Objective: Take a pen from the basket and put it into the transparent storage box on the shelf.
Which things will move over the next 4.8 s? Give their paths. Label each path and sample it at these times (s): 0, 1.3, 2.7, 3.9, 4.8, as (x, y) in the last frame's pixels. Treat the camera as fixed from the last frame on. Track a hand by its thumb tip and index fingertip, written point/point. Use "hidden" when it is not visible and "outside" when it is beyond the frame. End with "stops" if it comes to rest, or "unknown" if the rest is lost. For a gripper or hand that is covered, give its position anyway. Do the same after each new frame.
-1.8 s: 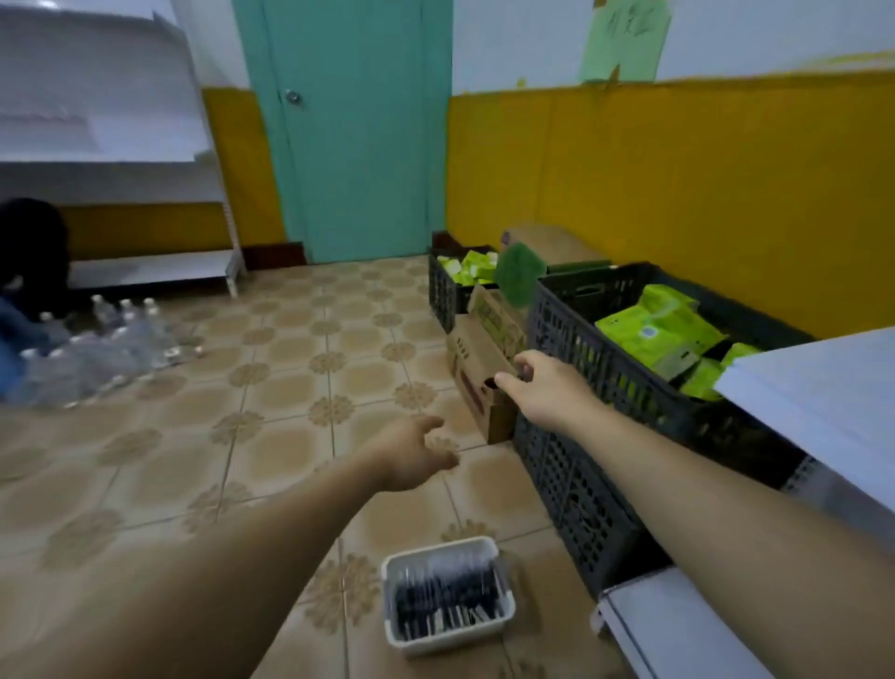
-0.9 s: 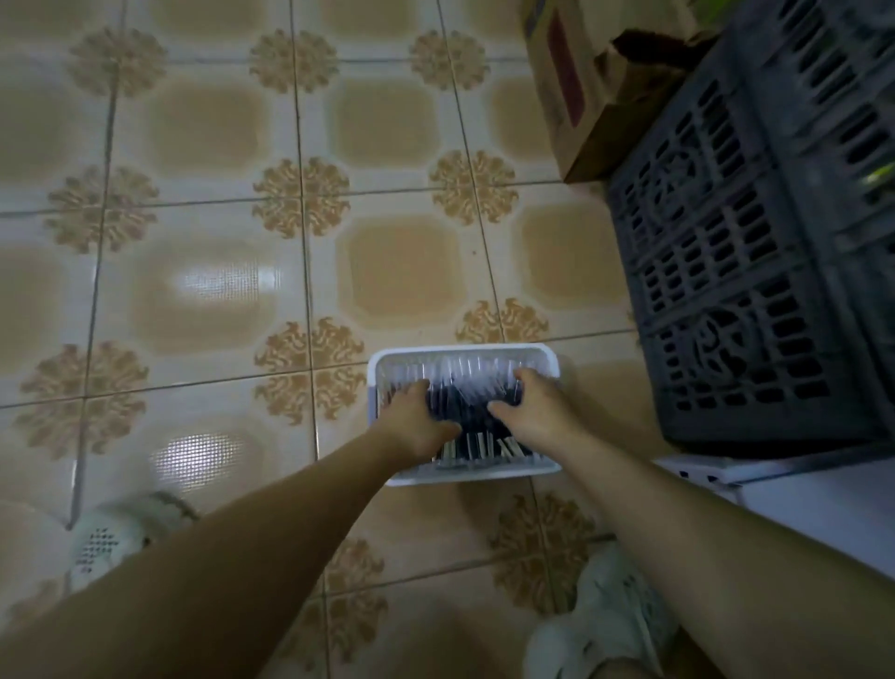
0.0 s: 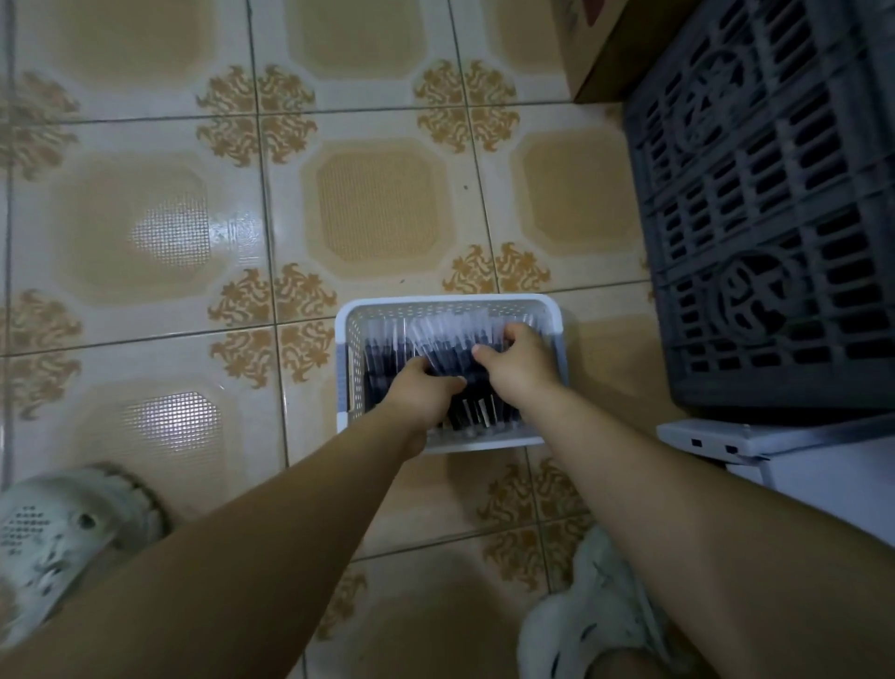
bunch of black pens: (447, 370) (440, 353) hidden hidden hidden
left hand: (460, 380)/(445, 365) (464, 365)/(451, 328) unknown
right hand: (477, 340)/(489, 334) (458, 329)/(449, 324) unknown

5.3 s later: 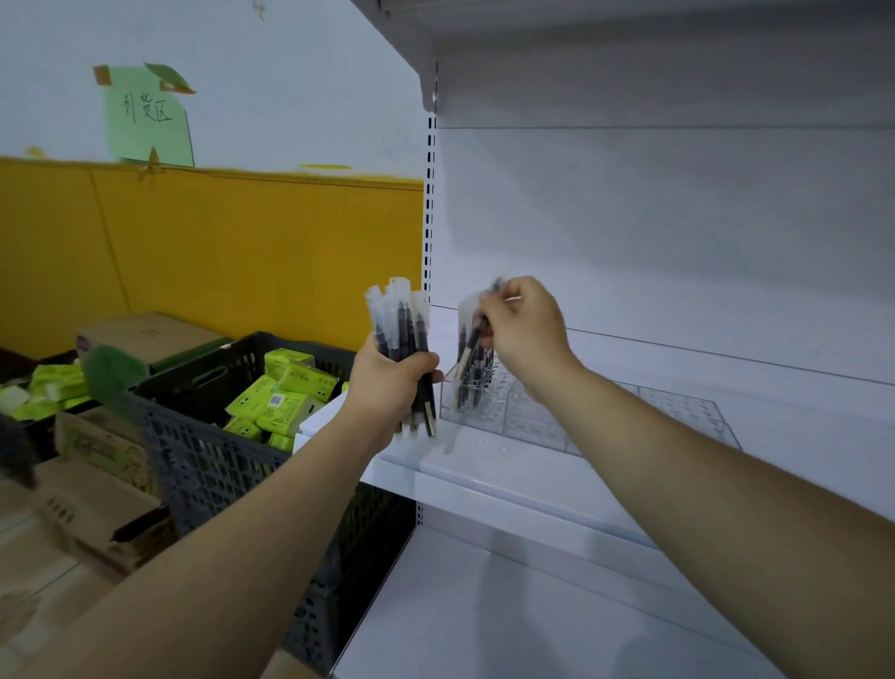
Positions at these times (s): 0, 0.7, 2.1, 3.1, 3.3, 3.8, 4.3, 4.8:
bunch of black pens: (404, 354) (409, 364) (423, 362) (416, 359) (423, 353) (435, 348) (425, 356) (426, 355)
black pen with clear cap: (475, 333) (476, 356) hidden hidden hidden hidden hidden hidden
black pen with clear cap: hidden hidden (520, 311) (504, 342) (506, 341) hidden hidden hidden
black pen with clear cap: hidden hidden (446, 366) (445, 360) (453, 355) (506, 329) (514, 317) (505, 338)
left hand: (432, 351)/(419, 335) (442, 370)/(427, 356) (448, 369)/(444, 360) (441, 361)/(432, 356) (448, 354)/(441, 350) (462, 350)/(461, 347) (450, 354)/(439, 346) (450, 352)/(442, 345)
right hand: (483, 290)/(487, 300) (473, 327)/(480, 329) (527, 290)/(528, 283) (504, 319)/(514, 310) (509, 286)/(506, 295) (516, 273)/(507, 281) (532, 271)/(522, 268) (507, 300)/(513, 302)

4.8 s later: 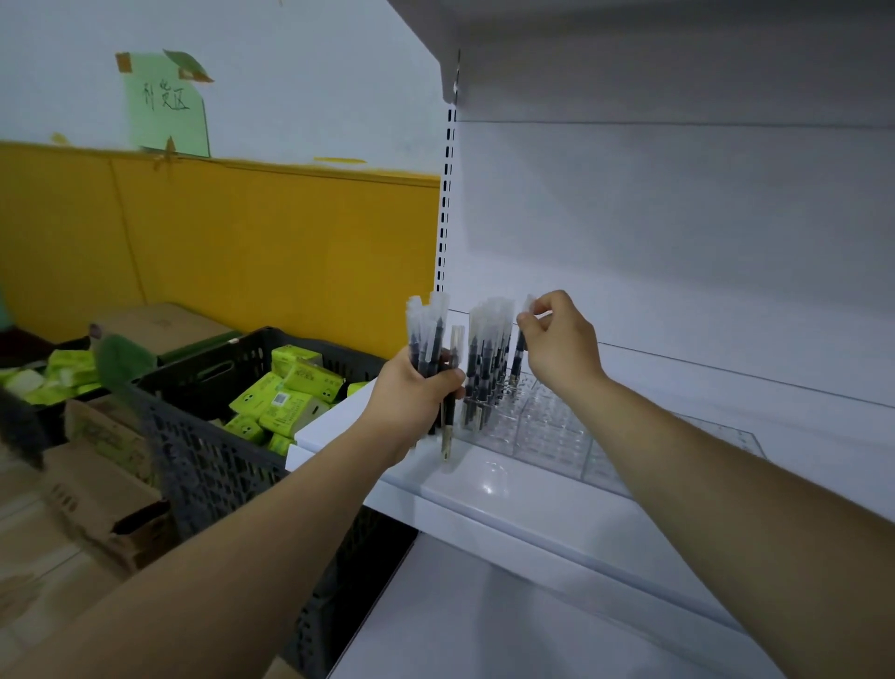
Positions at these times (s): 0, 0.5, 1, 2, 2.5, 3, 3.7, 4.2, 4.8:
bunch of black pens: (432, 367) (431, 366) (455, 363) (431, 363) (440, 367) (458, 358) (425, 362) (433, 364) (444, 358)
black pen with clear cap: (452, 392) (451, 397) (479, 393) (520, 350) (515, 357) hidden hidden hidden hidden
black pen with clear cap: hidden hidden hidden hidden (463, 367) (498, 352) (518, 345) (515, 359) hidden
black pen with clear cap: hidden hidden hidden hidden hidden hidden hidden (460, 356) (512, 345)
left hand: (460, 364)/(451, 356) (461, 366)/(454, 365) (484, 362)/(489, 362) (454, 362)/(447, 350) (465, 368)/(463, 360) (485, 361)/(488, 355) (446, 368)/(447, 361) (460, 363)/(453, 352) (472, 358)/(472, 348)
right hand: (525, 309)/(530, 312) (523, 327)/(532, 330) (493, 319)/(495, 321) (534, 300)/(537, 289) (517, 319)/(529, 311) (495, 302)/(495, 313) (516, 309)/(520, 314) (520, 310)/(529, 313) (522, 292)/(516, 314)

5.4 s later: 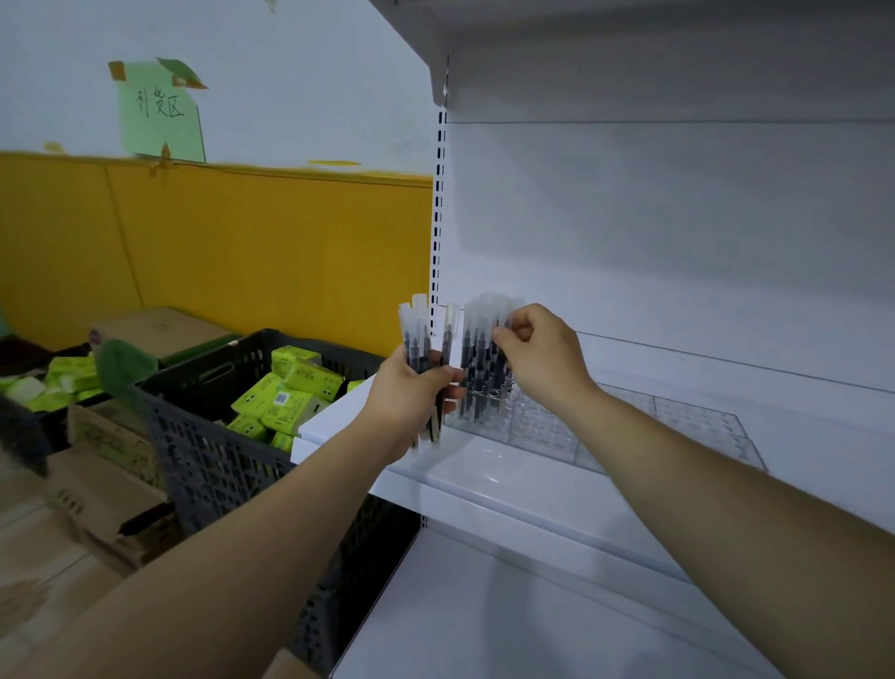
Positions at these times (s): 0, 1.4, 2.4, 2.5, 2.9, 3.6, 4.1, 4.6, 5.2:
bunch of black pens: (421, 365) (433, 375) (426, 357) (431, 354) (457, 355) (438, 362) (444, 367) (478, 356) (452, 364)
black pen with clear cap: (446, 361) (517, 327) (507, 359) (506, 363) hidden hidden hidden hidden hidden
black pen with clear cap: hidden hidden (454, 361) (459, 361) (544, 330) (544, 318) (525, 350) hidden hidden
black pen with clear cap: hidden hidden hidden hidden hidden hidden hidden (508, 355) (544, 326)
left hand: (449, 364)/(444, 355) (452, 385)/(454, 369) (447, 352)/(454, 335) (454, 352)/(462, 335) (480, 358)/(484, 355) (452, 364)/(455, 357) (457, 362)/(470, 358) (499, 351)/(514, 346) (468, 353)/(481, 346)
right hand: (498, 323)/(504, 324) (526, 297)/(520, 300) (495, 346)/(502, 352) (505, 328)/(505, 331) (566, 279)/(562, 292) (553, 286)/(552, 291) (525, 319)/(525, 327) (511, 313)/(519, 345) (556, 288)/(551, 295)

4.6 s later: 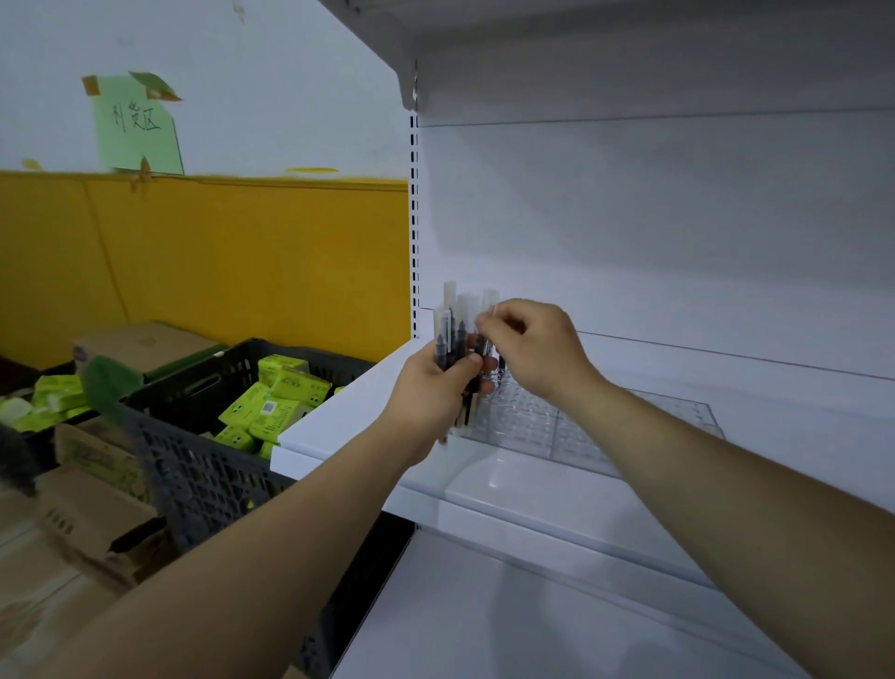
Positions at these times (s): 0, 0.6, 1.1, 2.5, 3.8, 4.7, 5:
bunch of black pens: (450, 357) (425, 366) (411, 371) (414, 370) hidden hidden hidden
black pen with clear cap: (480, 354) (517, 324) (501, 349) hidden hidden hidden hidden
black pen with clear cap: hidden hidden hidden hidden (506, 322) (501, 348) hidden
black pen with clear cap: hidden hidden hidden hidden (419, 375) (440, 378) (464, 372)
left hand: (470, 351)/(485, 345) (440, 354)/(453, 347) (428, 364)/(436, 362) (425, 352)/(439, 347) (426, 360)/(438, 355) (448, 372)/(448, 356) (468, 368)/(471, 345)
right hand: (480, 313)/(489, 345) (526, 286)/(523, 294) (496, 323)/(504, 337) (493, 328)/(503, 329) (516, 280)/(517, 298) (498, 309)/(509, 306) (463, 318)/(462, 326)

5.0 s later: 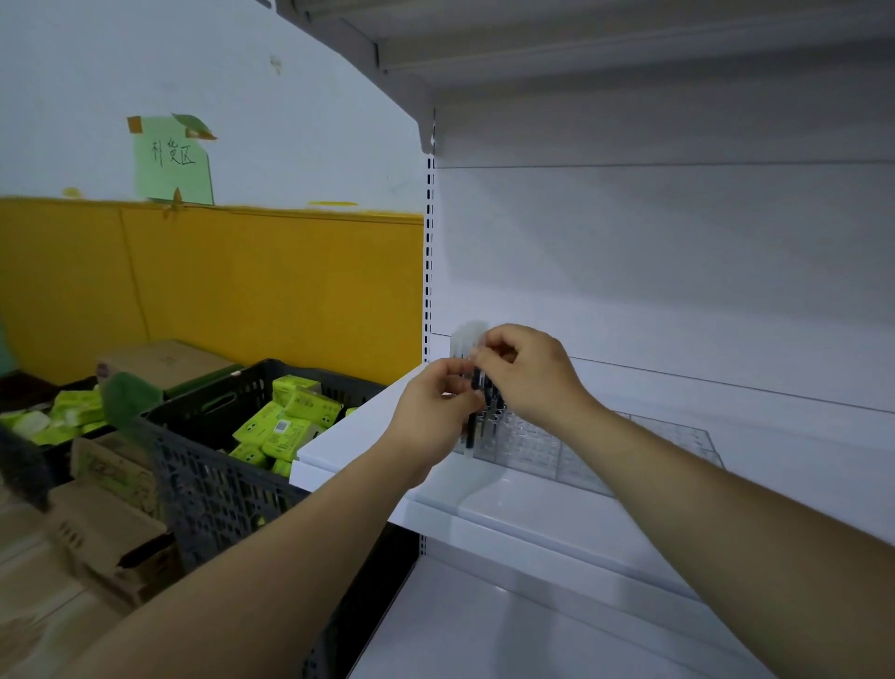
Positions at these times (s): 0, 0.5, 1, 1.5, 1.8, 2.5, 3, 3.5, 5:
black pen with clear cap: (475, 393) (520, 352) (499, 389) hidden hidden hidden hidden hidden hidden
left hand: (479, 390)/(482, 369) (450, 464)/(423, 437) (448, 465)/(422, 436) (422, 453)/(397, 420) (364, 492)/(333, 444) outside outside outside outside
right hand: (475, 343)/(474, 351) (523, 323)/(520, 327) (497, 348)/(498, 352) (491, 335)/(504, 328) (375, 383)/(395, 362) outside/(111, 659) outside outside outside

